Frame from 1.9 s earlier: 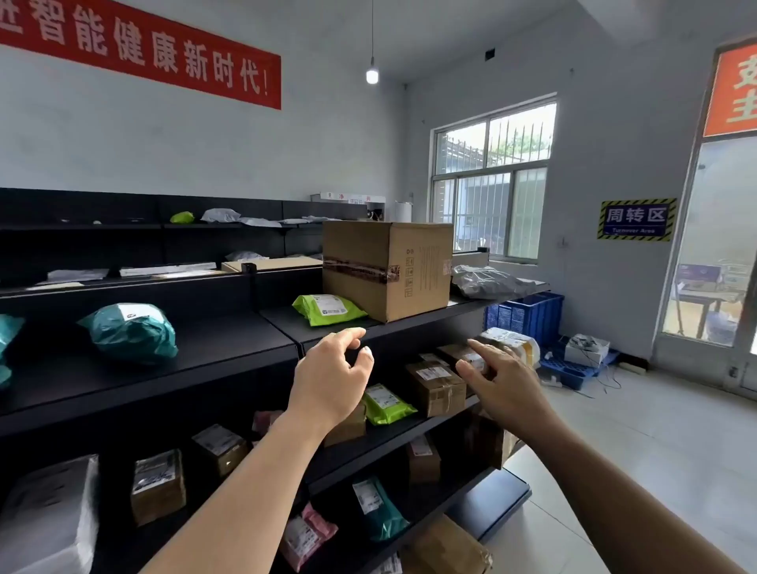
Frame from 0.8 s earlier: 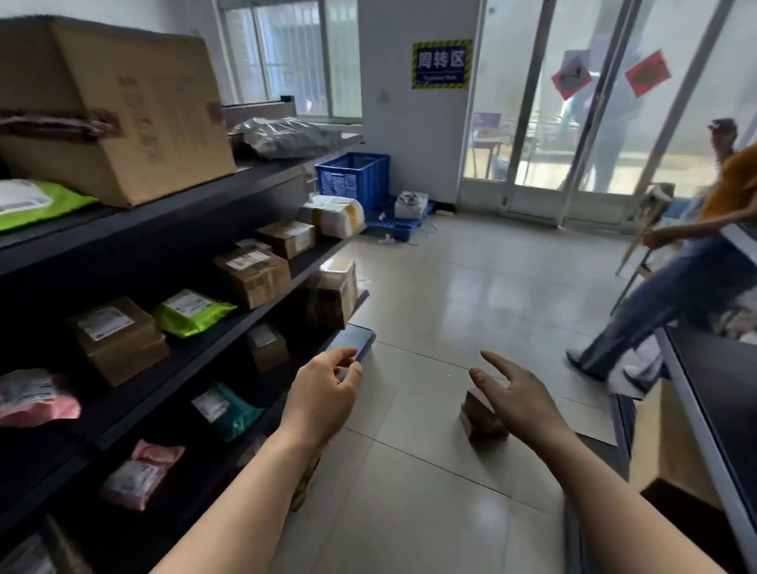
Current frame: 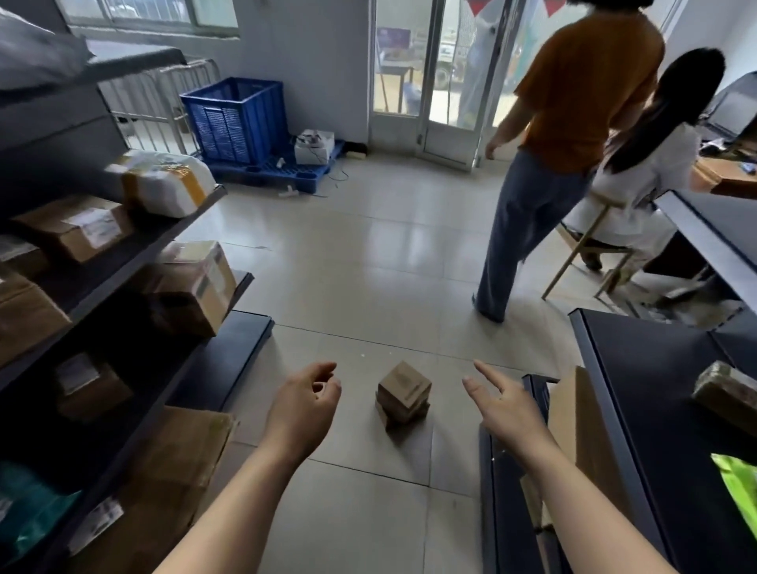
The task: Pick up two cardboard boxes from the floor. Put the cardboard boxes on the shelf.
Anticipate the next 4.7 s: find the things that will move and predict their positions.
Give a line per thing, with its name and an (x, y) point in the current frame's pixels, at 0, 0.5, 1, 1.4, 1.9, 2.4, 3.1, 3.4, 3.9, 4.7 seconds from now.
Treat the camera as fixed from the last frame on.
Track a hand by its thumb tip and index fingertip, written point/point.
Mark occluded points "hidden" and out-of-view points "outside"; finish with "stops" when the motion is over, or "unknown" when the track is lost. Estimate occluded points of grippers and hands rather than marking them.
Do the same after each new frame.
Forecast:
printed cardboard box with shipping label: (403, 392) (403, 392) (403, 392) (403, 392) (405, 392) (406, 392) (411, 366) (414, 335) (417, 279) (361, 251)
left hand: (336, 375)/(335, 359) (357, 301)/(359, 298) (382, 319)/(384, 316) (387, 354)/(387, 350) (390, 369)/(386, 364) (394, 371)/(398, 369) (396, 339)/(402, 335) (396, 301)/(402, 298) (395, 229)/(402, 229) (330, 213)/(324, 195)
right hand: (466, 375)/(473, 358) (443, 313)/(453, 310) (439, 333)/(448, 332) (429, 369)/(437, 368) (420, 385)/(431, 382) (416, 384)/(432, 381) (425, 351)/(443, 346) (433, 314)/(451, 308) (442, 243)/(463, 238) (379, 217)/(403, 193)

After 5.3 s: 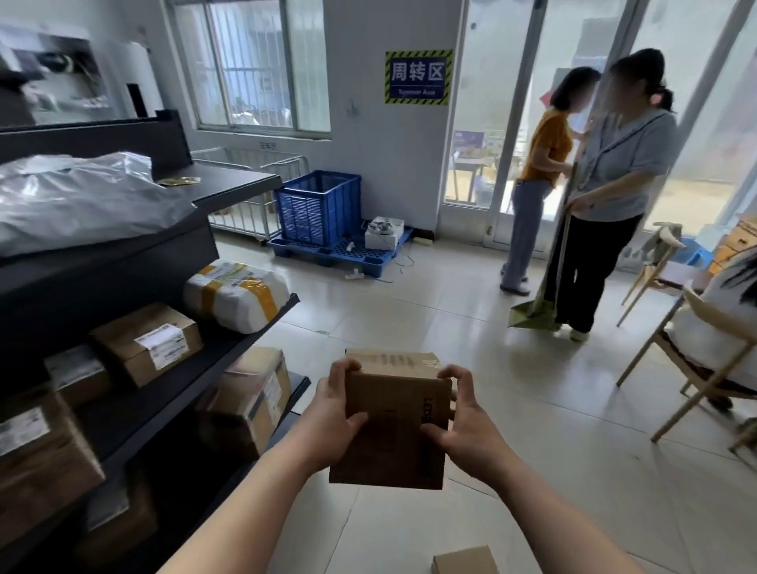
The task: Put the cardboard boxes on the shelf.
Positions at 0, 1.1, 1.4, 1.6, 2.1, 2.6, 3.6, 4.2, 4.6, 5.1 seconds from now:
printed cardboard box with shipping label: (392, 419) (334, 430) (265, 473) (197, 519) outside hidden hidden hidden hidden hidden
left hand: (367, 407)/(362, 363) (355, 401)/(283, 424) (282, 428)/(203, 465) (214, 475)/(132, 519) outside unknown
right hand: (424, 425)/(437, 377) (367, 459)/(361, 383) (313, 490)/(299, 409) (258, 526)/(237, 435) outside unknown

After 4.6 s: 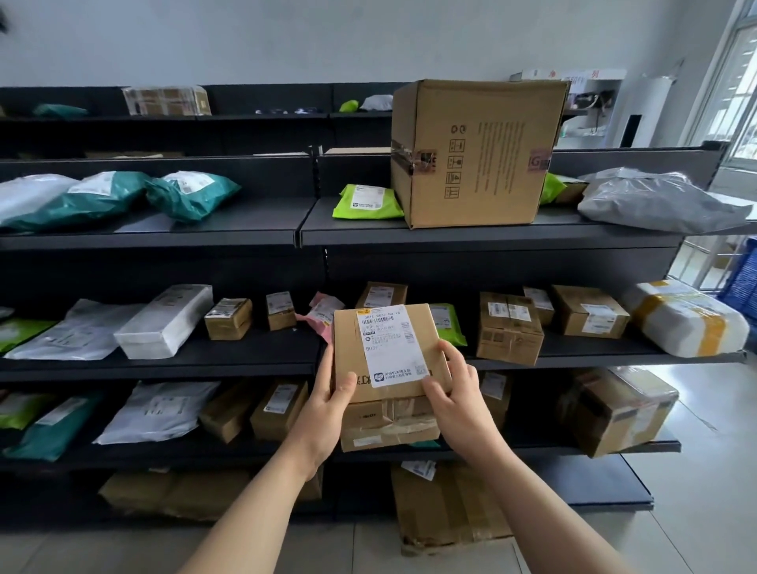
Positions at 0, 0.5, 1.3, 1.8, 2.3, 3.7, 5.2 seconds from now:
printed cardboard box with shipping label: (389, 376) (407, 368) (387, 365) (258, 423) outside outside outside
left hand: (354, 366)/(331, 332) (384, 381)/(351, 342) (381, 387)/(328, 344) (250, 454)/(174, 418) outside outside outside
right hand: (425, 373)/(434, 337) (425, 385)/(441, 331) (407, 378)/(419, 323) (283, 426)/(273, 367) outside outside outside

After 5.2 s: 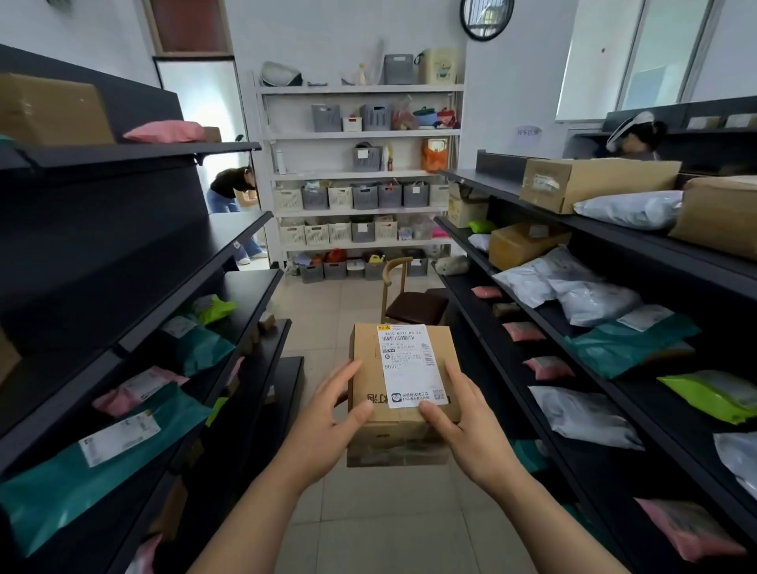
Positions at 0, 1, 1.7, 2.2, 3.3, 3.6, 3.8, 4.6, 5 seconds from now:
printed cardboard box with shipping label: (402, 393) (424, 291) (366, 247) (342, 236) (263, 203) (232, 202) (215, 205) (181, 221) (171, 229)
left hand: (370, 400)/(361, 354) (415, 292)/(392, 266) (354, 245)/(343, 226) (333, 235)/(321, 217) (263, 205)/(242, 189) (232, 201)/(209, 186) (215, 203)/(187, 189) (179, 210)/(167, 199) (166, 211)/(145, 208)
right hand: (421, 398)/(443, 349) (438, 281)/(443, 256) (373, 237)/(381, 217) (350, 227)/(355, 210) (275, 196)/(268, 183) (244, 193)/(235, 180) (227, 194)/(214, 181) (183, 206)/(164, 200) (169, 207)/(150, 208)

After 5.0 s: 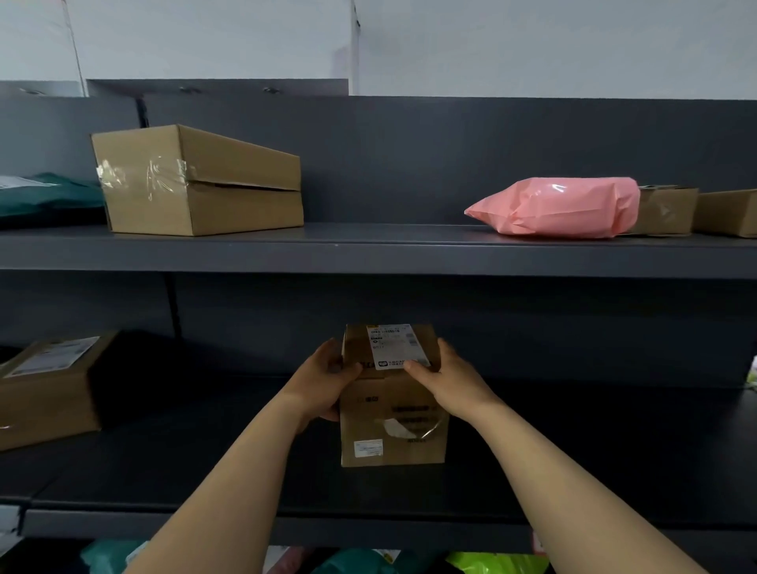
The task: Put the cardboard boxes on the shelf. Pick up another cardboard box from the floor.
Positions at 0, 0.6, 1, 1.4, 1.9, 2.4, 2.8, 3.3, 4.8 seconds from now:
printed cardboard box with shipping label: (393, 394) (386, 387) (383, 382) (387, 385) (387, 385) (387, 385) (387, 385) hidden hidden
left hand: (361, 365)/(354, 341) (355, 352)/(349, 336) (350, 343)/(337, 328) (340, 340)/(338, 329) (370, 403)/(369, 372) (348, 490)/(347, 448) outside unknown
right hand: (398, 359)/(424, 339) (393, 348)/(421, 342) (390, 345)/(415, 341) (408, 344)/(436, 327) (473, 407)/(496, 378) (473, 493)/(486, 432) outside/(272, 509) outside unknown

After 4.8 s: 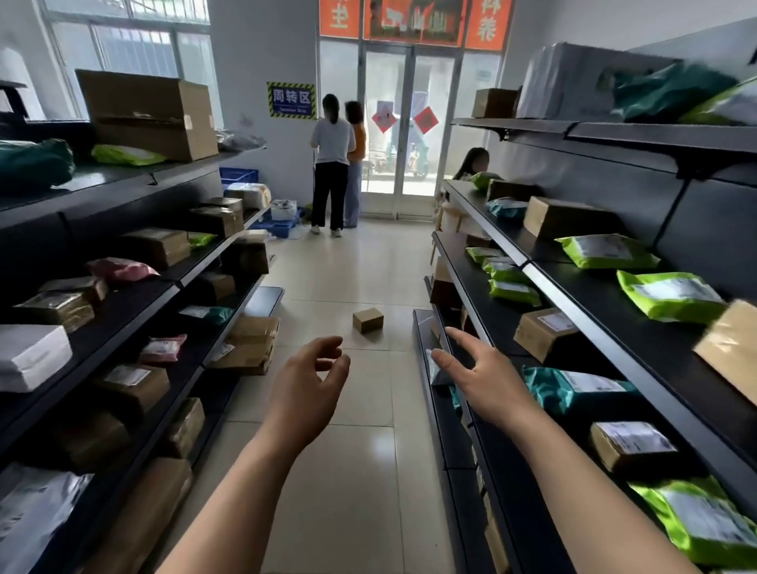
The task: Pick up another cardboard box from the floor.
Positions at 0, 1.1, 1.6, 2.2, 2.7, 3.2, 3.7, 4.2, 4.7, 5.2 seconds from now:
left hand: (345, 352)/(343, 333) (359, 231)/(357, 228) (366, 213)/(363, 212) (349, 202)/(348, 203) (357, 207)/(357, 209) (364, 230)/(363, 232) (360, 281)/(356, 281) (359, 309)/(354, 306) (365, 316)/(356, 311) (363, 309)/(358, 302)
right hand: (433, 346)/(445, 320) (396, 227)/(402, 225) (393, 212)/(397, 212) (371, 202)/(376, 204) (379, 207)/(383, 209) (382, 230)/(385, 232) (375, 278)/(378, 279) (371, 306)/(375, 302) (370, 313)/(372, 309) (369, 306)/(370, 302)

